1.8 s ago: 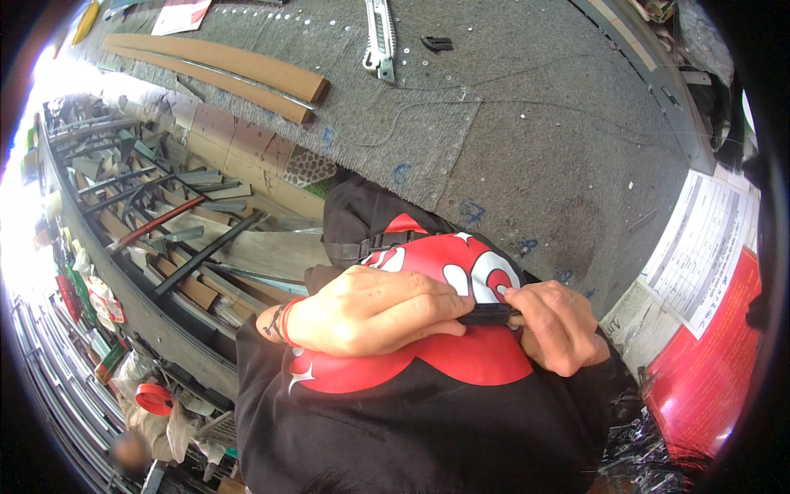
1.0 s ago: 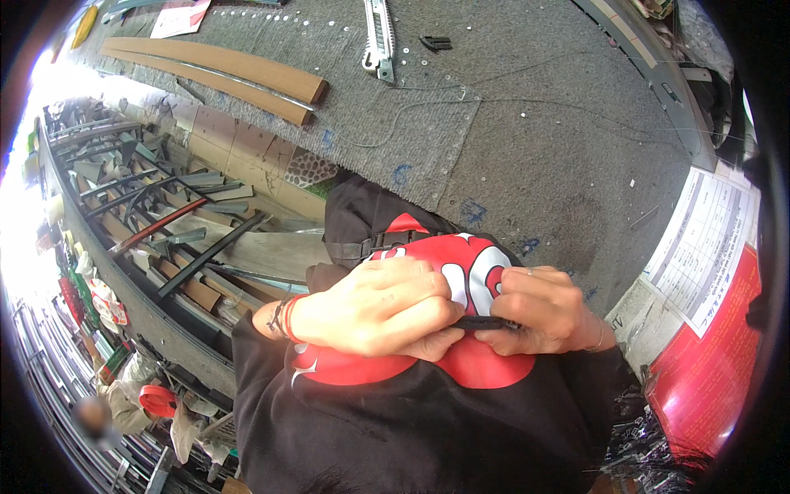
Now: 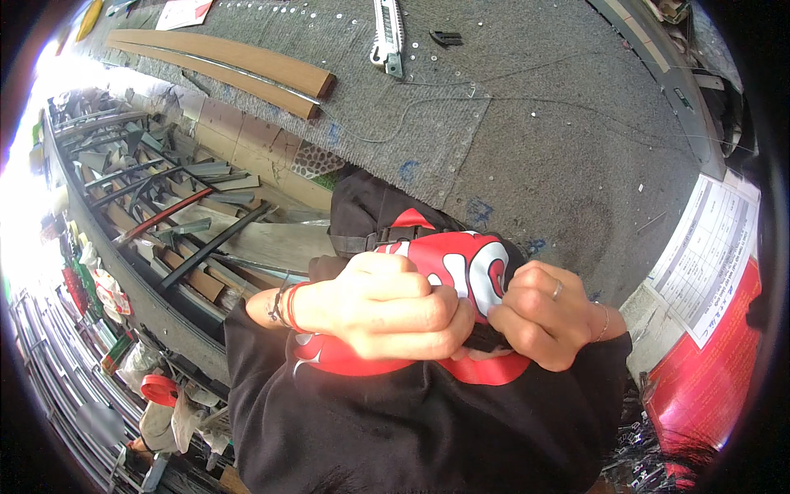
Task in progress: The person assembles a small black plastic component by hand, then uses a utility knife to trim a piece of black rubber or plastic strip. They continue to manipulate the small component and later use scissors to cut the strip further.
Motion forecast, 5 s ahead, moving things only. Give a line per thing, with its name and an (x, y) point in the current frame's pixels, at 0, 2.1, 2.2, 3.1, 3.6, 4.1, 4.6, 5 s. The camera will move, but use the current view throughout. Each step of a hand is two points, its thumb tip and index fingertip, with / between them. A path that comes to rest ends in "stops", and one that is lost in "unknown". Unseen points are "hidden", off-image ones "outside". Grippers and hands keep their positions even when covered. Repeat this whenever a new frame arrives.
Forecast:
small black plastic component: (485, 337) (488, 258) (489, 258) (485, 265) (479, 267) (469, 259) (464, 248) (455, 245)
left hand: (454, 325)/(462, 311) (479, 298)/(482, 239) (478, 298)/(482, 239) (471, 297)/(485, 239) (473, 302)/(488, 247) (467, 266)/(489, 247) (455, 227)/(486, 232) (447, 226)/(473, 238)
right hand: (475, 326)/(496, 316) (463, 294)/(495, 242) (462, 292)/(492, 245) (460, 282)/(485, 244) (455, 281)/(482, 249) (448, 311)/(476, 232) (447, 288)/(467, 206) (436, 284)/(457, 209)

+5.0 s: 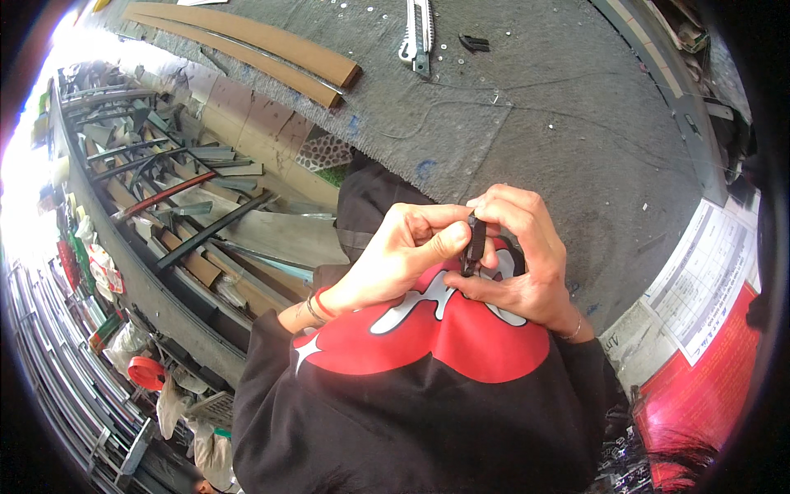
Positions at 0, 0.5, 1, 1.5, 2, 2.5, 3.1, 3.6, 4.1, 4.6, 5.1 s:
small black plastic component: (474, 245) (487, 253) (482, 245) (487, 251) (497, 268) (491, 254) (482, 251) (497, 250) (498, 221) (507, 240) (509, 243)
left hand: (470, 225)/(490, 240) (483, 267)/(499, 236) (489, 267)/(473, 256) (476, 276)/(496, 236) (472, 284)/(495, 247) (491, 276)/(492, 235) (475, 270)/(474, 225) (486, 276)/(510, 205) (484, 259)/(512, 183) (487, 252)/(514, 190) (498, 275)/(519, 208)
right hand: (449, 283)/(480, 210) (448, 287)/(500, 228) (455, 269)/(503, 227) (452, 295)/(484, 222) (507, 278)/(505, 244) (520, 252)/(519, 236) (509, 266)/(520, 247) (512, 255)/(476, 255) (571, 189)/(489, 140) (530, 212)/(489, 161) (532, 234)/(500, 176)

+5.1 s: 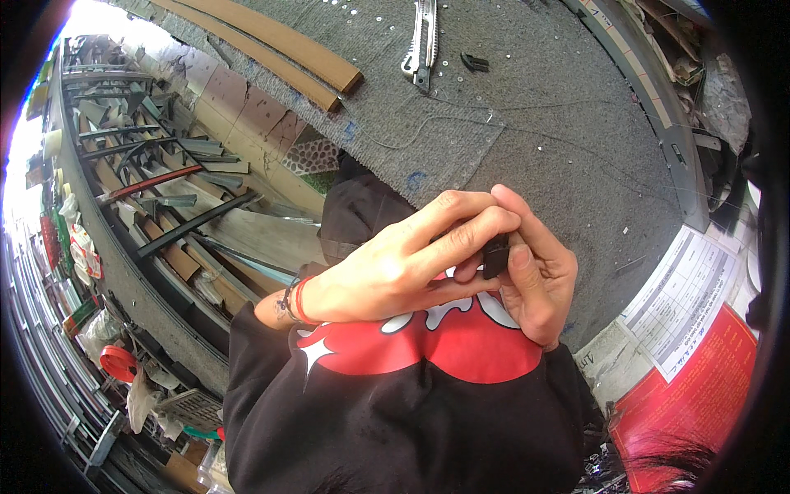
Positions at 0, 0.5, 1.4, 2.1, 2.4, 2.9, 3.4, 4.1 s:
small black plastic component: (495, 254) (505, 270) (514, 293) (504, 242) (505, 229) (492, 211) (483, 210) (481, 200)
left hand: (482, 286)/(508, 221) (485, 288)/(520, 237) (483, 331)/(521, 263) (497, 284)/(508, 229) (498, 232)/(520, 218) (484, 204)/(497, 205) (465, 195)/(484, 196) (466, 189)/(488, 193)
right hand: (518, 246)/(491, 191) (494, 279)/(505, 208) (500, 297)/(491, 269) (535, 243)/(475, 265) (533, 220)/(490, 266) (530, 200)/(497, 256) (514, 199)/(482, 257) (512, 221)/(471, 249)

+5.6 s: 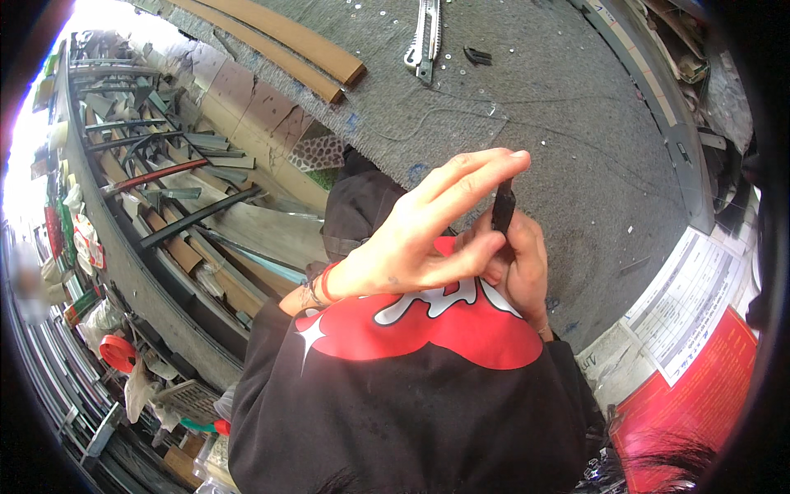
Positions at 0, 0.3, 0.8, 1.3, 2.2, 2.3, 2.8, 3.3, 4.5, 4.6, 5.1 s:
small black plastic component: (504, 207) (500, 212) (493, 222) (493, 234) (503, 183) (501, 186) (478, 190) (482, 158) (547, 132) (544, 132) (532, 129)
silver utility knife: (425, 34) (425, 34) (425, 34) (425, 34) (425, 34) (425, 34) (425, 34) (425, 34) (459, 26) (456, 28) outside
left hand: (490, 233)/(513, 153) (487, 245)/(514, 159) (482, 255)/(507, 173) (482, 258)/(509, 187) (477, 224)/(485, 187) (473, 222)/(477, 195) (461, 201)/(448, 222) (456, 177)/(462, 198) (453, 49)/(437, 31) (455, 47)/(438, 29) (439, 3)/(427, 5)
right hand: (520, 210)/(480, 245) (518, 208)/(478, 241) (496, 236)/(490, 227) (494, 231)/(491, 235) (487, 199)/(502, 212) (477, 200)/(498, 214) (498, 170)/(481, 167) (477, 159)/(452, 154) (535, 130)/(517, 140) (532, 131)/(512, 135) (520, 130)/(494, 131)

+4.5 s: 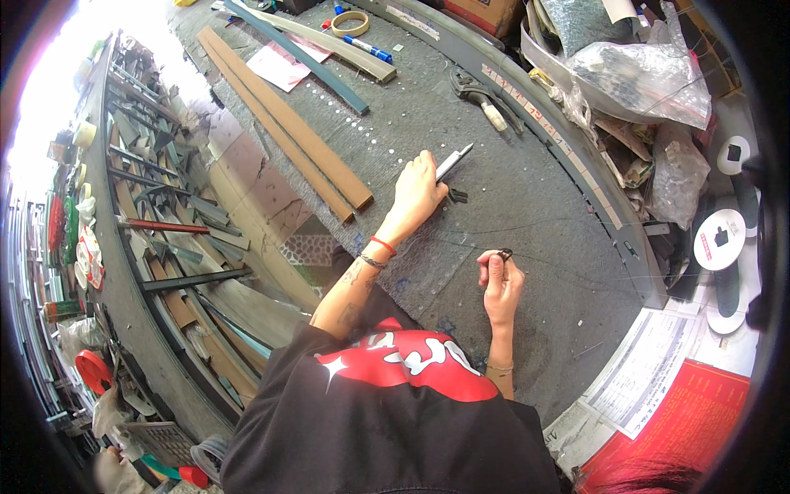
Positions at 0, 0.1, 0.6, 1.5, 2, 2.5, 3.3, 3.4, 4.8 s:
small black plastic component: (504, 254) (501, 254) (492, 252) (459, 263) (441, 272) (464, 237) (454, 237) (454, 237) hidden
silver utility knife: (447, 165) (445, 168) (432, 145) (407, 161) (402, 167) (401, 169) (401, 173) (401, 173) (303, 153)
thin dark blade strip: hidden hidden (442, 221) (450, 236) (449, 236) (446, 236) (445, 239) (445, 240) (484, 203)
left hand: (440, 184)/(430, 167) (442, 182)/(431, 166) (435, 159)/(426, 157) (399, 164)/(401, 151) (392, 165)/(391, 153) (392, 170)/(390, 157) (390, 173)/(390, 159) (391, 173)/(390, 159) (297, 163)/(300, 156)
right hand: (494, 253)/(481, 261) (491, 255)/(478, 258) (483, 254)/(464, 254) (451, 266)/(435, 278) (435, 276)/(428, 302) (473, 230)/(438, 248) (453, 237)/(435, 261) (454, 237)/(436, 262) (510, 195)/(522, 198)

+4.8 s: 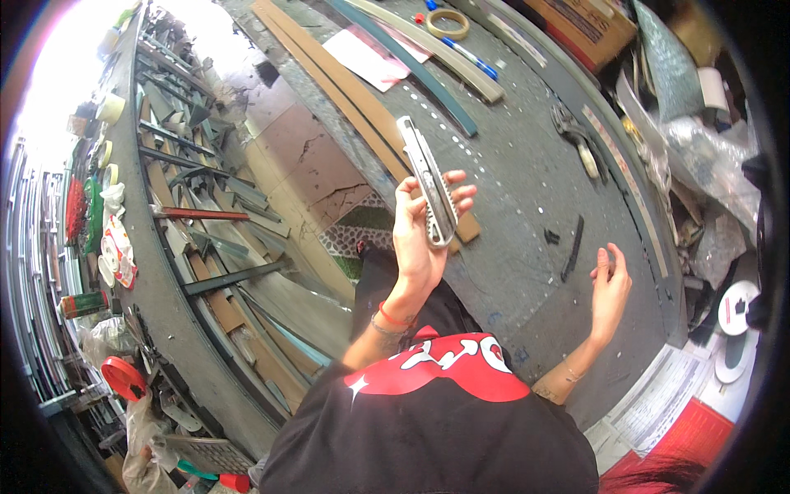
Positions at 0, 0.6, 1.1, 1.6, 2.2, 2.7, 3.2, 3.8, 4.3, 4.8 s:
silver utility knife: (427, 182) (208, 207) (207, 172) (201, 112) (216, 124) (179, 82) (134, 63) (121, 64) (122, 76) (125, 72)
black-handled metal scissors: hidden hidden hidden (112, 67) (112, 67) (112, 67) (112, 67) (117, 64) (127, 36) (133, 38)
left hand: (417, 191)/(421, 183) (200, 200)/(213, 194) (204, 168)/(214, 162) (198, 107)/(209, 102) (215, 117)/(222, 121) (178, 78)/(185, 77) (136, 61)/(136, 63) (125, 59)/(123, 68) (123, 77)/(120, 83) (124, 75)/(123, 78)
right hand: (599, 248)/(602, 247) (285, 251)/(292, 233) (270, 179)/(279, 167) (252, 96)/(258, 90) (245, 91)/(250, 92) (184, 40)/(186, 41) (133, 45)/(130, 46) (124, 57)/(113, 63) (133, 27)/(133, 43) (133, 31)/(147, 38)

